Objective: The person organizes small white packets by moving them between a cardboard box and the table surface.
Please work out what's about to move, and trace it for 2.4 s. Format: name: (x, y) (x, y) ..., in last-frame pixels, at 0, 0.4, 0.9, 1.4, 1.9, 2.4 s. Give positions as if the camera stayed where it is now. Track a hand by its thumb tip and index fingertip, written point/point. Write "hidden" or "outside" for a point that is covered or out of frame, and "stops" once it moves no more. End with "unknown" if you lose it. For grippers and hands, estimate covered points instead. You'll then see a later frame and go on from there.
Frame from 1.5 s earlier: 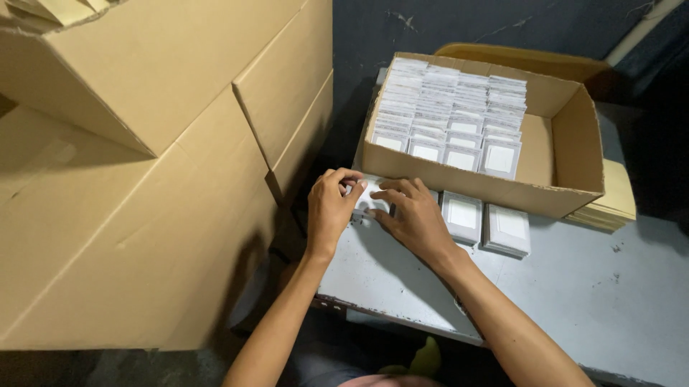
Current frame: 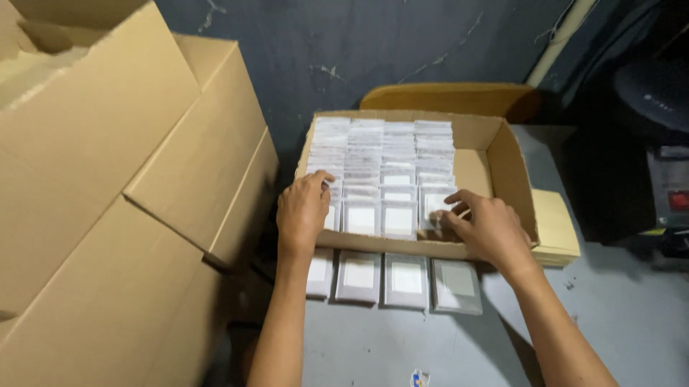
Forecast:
left hand: (322, 194)/(331, 183) (325, 197)/(330, 185) (325, 195)/(329, 186) (325, 198)/(329, 186) (324, 196)/(332, 194) (326, 201)/(331, 200)

